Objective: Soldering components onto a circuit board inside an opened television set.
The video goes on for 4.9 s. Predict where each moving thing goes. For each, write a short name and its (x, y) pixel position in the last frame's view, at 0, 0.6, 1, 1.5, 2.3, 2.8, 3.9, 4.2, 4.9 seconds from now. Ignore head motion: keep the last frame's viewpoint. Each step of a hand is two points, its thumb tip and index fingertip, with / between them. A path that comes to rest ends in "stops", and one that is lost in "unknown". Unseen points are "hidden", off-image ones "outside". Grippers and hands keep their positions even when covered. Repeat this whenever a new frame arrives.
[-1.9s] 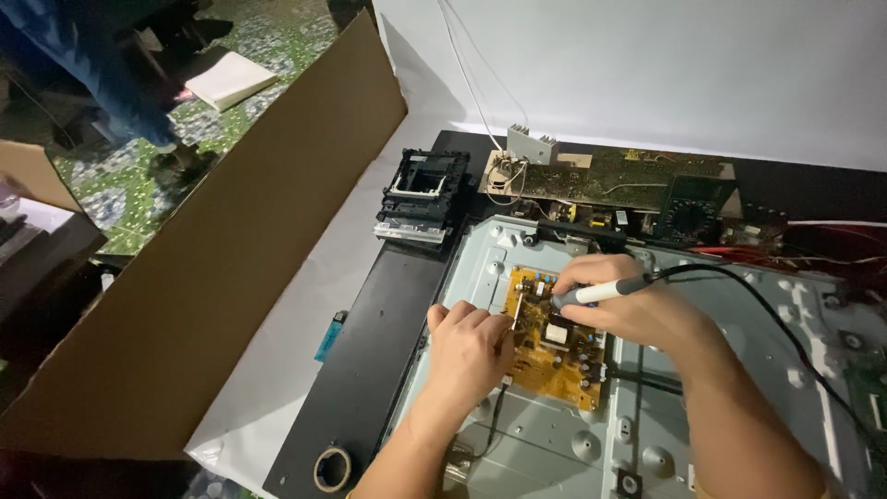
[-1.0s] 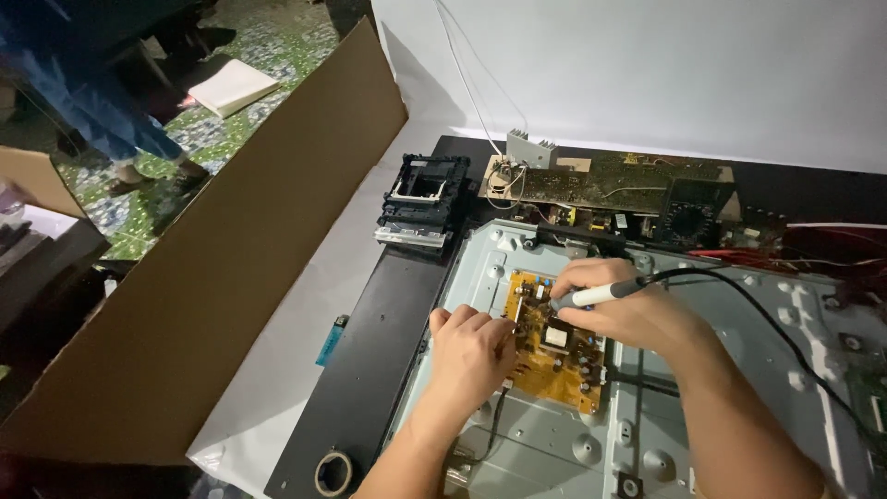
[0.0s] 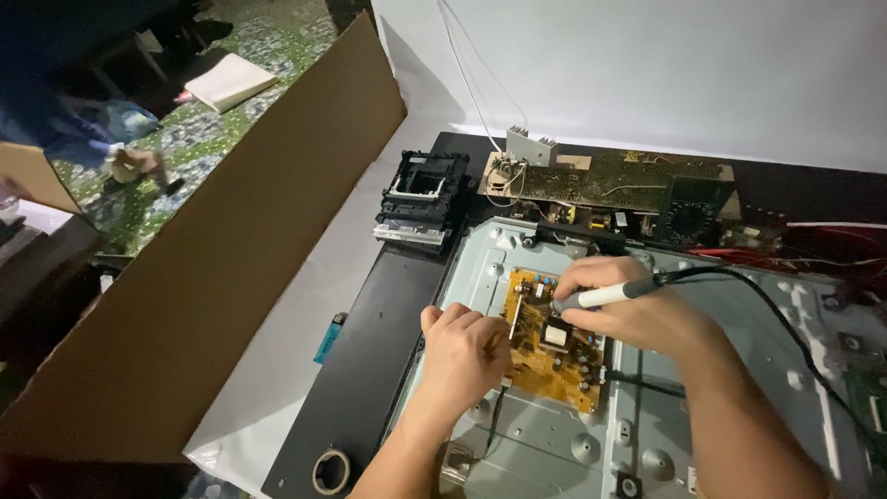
white and grey soldering iron: (606, 295) (597, 298) (596, 297) (594, 299) (598, 297) (601, 296) (583, 301) (584, 302) (609, 292)

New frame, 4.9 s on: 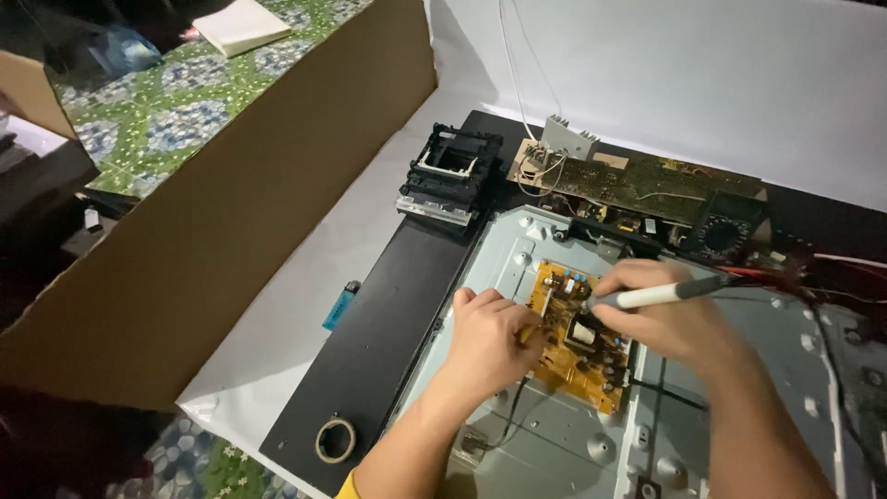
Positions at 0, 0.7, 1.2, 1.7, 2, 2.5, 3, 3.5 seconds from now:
white and grey soldering iron: (651, 295) (663, 288) (672, 275) (665, 278) (657, 279) (661, 284) (661, 285) (685, 284)
right hand: (602, 311)/(598, 307) (611, 313)/(604, 303) (619, 305)/(614, 292) (611, 308)/(610, 296) (606, 309)/(606, 299) (610, 313)/(605, 299) (610, 314)/(604, 299) (622, 314)/(613, 295)

